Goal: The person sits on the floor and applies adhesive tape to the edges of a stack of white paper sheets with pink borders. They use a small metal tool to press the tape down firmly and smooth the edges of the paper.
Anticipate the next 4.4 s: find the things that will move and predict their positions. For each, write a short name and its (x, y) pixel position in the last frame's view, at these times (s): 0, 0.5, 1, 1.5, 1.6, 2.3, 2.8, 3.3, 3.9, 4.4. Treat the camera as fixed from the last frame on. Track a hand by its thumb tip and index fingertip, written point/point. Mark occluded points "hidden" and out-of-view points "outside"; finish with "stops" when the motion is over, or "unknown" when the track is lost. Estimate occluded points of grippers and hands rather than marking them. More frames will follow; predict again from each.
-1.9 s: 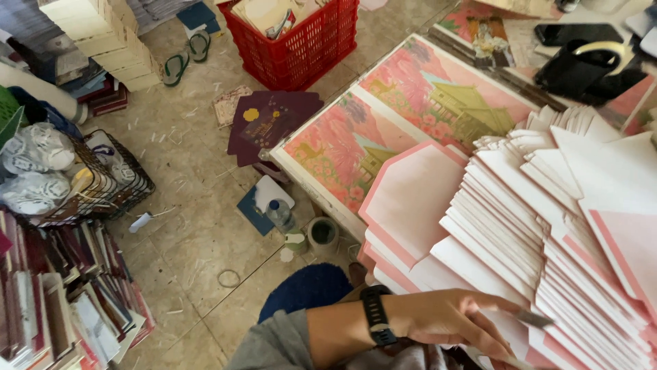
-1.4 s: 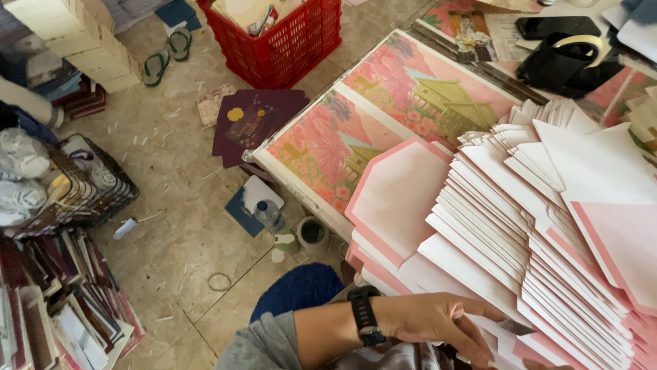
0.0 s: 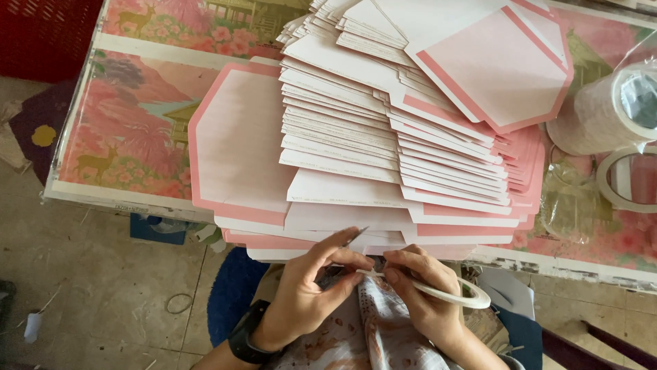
small metal blade: (357, 237) (271, 222) (291, 225) (322, 232) (363, 232) (381, 214) (258, 166) (269, 69) outside outside
thin white tape roll: (450, 291) (398, 258) (390, 262) (429, 269) (427, 269) (474, 263) (606, 234) (560, 211) stops
thick stack of pink-bordered sheets: (411, 113) (411, 113) (411, 113) (411, 113) (411, 113) (411, 113) (411, 113) (415, 96) (414, 72) outside
left hand: (362, 276)/(357, 228) (281, 245)/(265, 216) (288, 245)/(286, 222) (315, 262)/(317, 235) (351, 265)/(359, 233) (390, 256)/(379, 211) (284, 208)/(272, 172) (272, 79)/(291, 73) outside outside
right hand: (391, 273)/(388, 256) (339, 239)/(332, 224) (355, 231)/(343, 220) (400, 225)/(396, 220) (400, 228)/(393, 220) (413, 251)/(410, 215) (570, 238)/(567, 217) (553, 195)/(526, 183) (528, 77)/(515, 87) outside

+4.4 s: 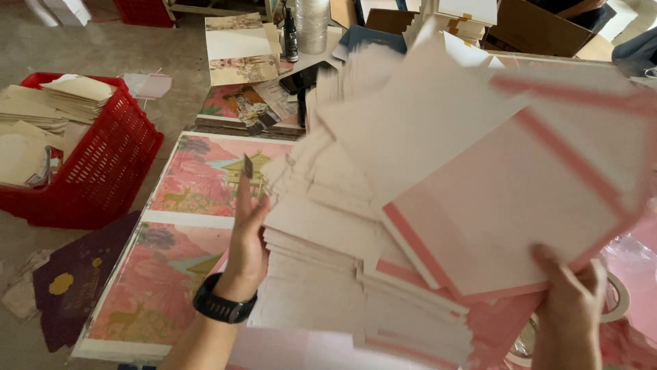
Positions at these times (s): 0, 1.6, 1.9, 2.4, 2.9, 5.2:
small metal blade: (247, 166) (151, 210) (188, 201) (178, 217) (164, 228) hidden
thick stack of pink-bordered sheets: (411, 216) (364, 249) (379, 304) (369, 292) (372, 288) (340, 250)
left hand: (266, 198)/(245, 163) (203, 311)/(148, 205) (219, 247)/(178, 204) (228, 261)/(190, 214) (211, 291)/(166, 217) (249, 309)/(226, 300)
right hand: (540, 248)/(551, 233) (569, 251)/(525, 208) (615, 262)/(552, 234) (548, 254)/(544, 227) (581, 265)/(555, 222) (446, 282)/(454, 234)

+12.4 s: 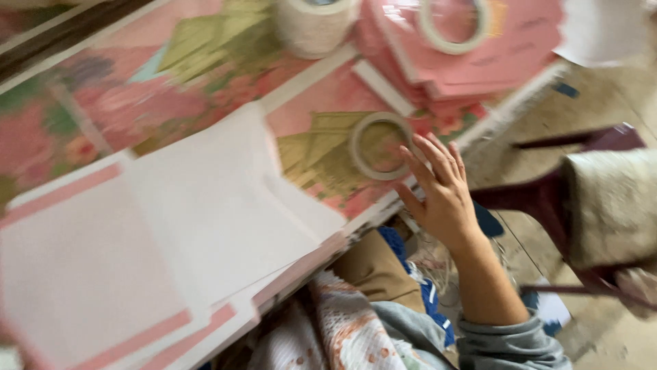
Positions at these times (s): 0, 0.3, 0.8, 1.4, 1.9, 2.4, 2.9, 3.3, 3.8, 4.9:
small metal blade: hidden outside (172, 319) (240, 364) (168, 342) (62, 322) (179, 317) (194, 297) (275, 230) (168, 308)
thin white tape roll: (382, 146) (417, 214) (229, 309) (299, 369) (373, 297) (362, 273) (291, 289) (337, 254) (344, 255) (242, 316)
pink-bordered white sheet: (154, 236) (154, 236) (154, 236) (154, 236) (154, 236) (138, 252) (112, 246) stops
left hand: outside/(49, 359) outside (232, 336)/(158, 314) outside (196, 361)/(154, 347) (145, 340)/(52, 329) (191, 342)/(168, 325) (209, 324)/(179, 303) (277, 269)/(264, 238) (165, 341)/(162, 308)
right hand: (397, 183)/(402, 150) (440, 215)/(436, 196) (331, 287)/(328, 291) outside/(223, 326) (329, 268)/(316, 286) (310, 237)/(315, 238) (233, 276)/(244, 282) (291, 227)/(292, 227) (299, 229)/(297, 230) (184, 292)/(190, 293)

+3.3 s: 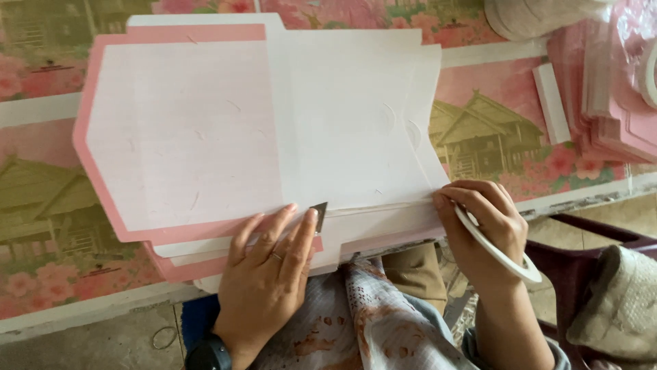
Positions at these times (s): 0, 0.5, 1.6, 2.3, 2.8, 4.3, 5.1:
small metal blade: (319, 215) (442, 189) (301, 215) (402, 195) (398, 191) (472, 223) (347, 220)
thin white tape roll: (497, 244) (491, 246) (382, 258) (474, 253) (481, 276) (510, 268) (467, 293)
pink-bordered white sheet: (275, 125) (275, 125) (275, 125) (275, 125) (244, 88) (189, 42) (189, 42)
pink-bordered white sheet: (221, 247) (221, 247) (221, 247) (221, 247) (267, 206) (208, 107) (208, 107)
left hand: (315, 248)/(313, 215) (411, 227)/(437, 193) (280, 245)/(298, 211) (371, 242)/(394, 204) (417, 241)/(395, 191) (445, 257)/(470, 225) (344, 251)/(336, 229)
right hand: (442, 193)/(441, 193) (442, 198)/(442, 198) (321, 206)/(320, 209) (424, 192)/(428, 201) (429, 218)/(424, 213) (473, 217)/(461, 208) (403, 238)/(393, 222)

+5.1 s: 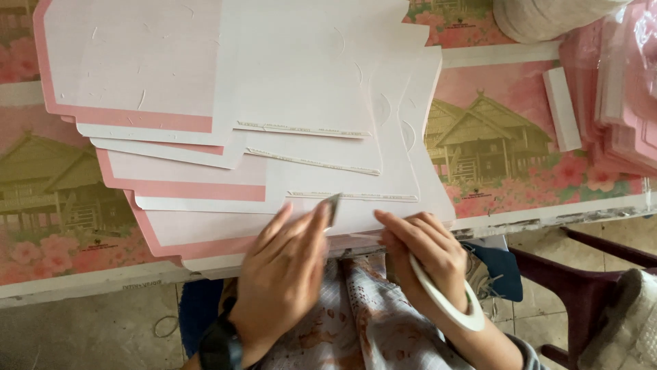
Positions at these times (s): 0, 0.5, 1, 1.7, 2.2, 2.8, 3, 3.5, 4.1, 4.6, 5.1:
small metal blade: (331, 209) (335, 231) (462, 211) (325, 233) (356, 236) (415, 199) (429, 203) (343, 236) (476, 217) (435, 208) (347, 234)
thin white tape roll: (447, 292) (502, 269) (515, 277) (425, 284) (498, 267) (491, 268) (475, 298) (445, 286) (531, 282) (477, 307) (461, 281)
pink-bordered white sheet: (267, 180) (267, 180) (282, 178) (234, 123) stops
pink-bordered white sheet: (251, 228) (251, 228) (251, 228) (251, 228) (251, 228) (252, 164) (242, 164) stops
pink-bordered white sheet: hidden hidden hidden (260, 233) (260, 233) (282, 201) (272, 202) (274, 201) (274, 201) (242, 183) (247, 177)
pink-bordered white sheet: hidden hidden hidden hidden hidden (296, 236) (296, 236) (296, 236) (296, 236) (277, 207) (280, 201)
left hand: (327, 242)/(315, 214) (326, 245)/(335, 227) (421, 231)/(457, 218) (306, 252)/(319, 228) (348, 254)/(354, 236) (386, 221)/(413, 195) (411, 229)/(428, 200) (322, 256)/(340, 233) (468, 257)/(506, 242) (396, 222)/(434, 203) (325, 260)/(344, 231)
right hand: (387, 232)/(379, 215) (458, 210)/(460, 203) (472, 220)/(477, 208) (371, 226)/(359, 210) (460, 210)/(458, 205) (448, 219)/(453, 201) (427, 245)/(424, 236) (388, 234)/(384, 215) (482, 217)/(491, 212) (426, 253)/(422, 245) (406, 231)/(401, 213)

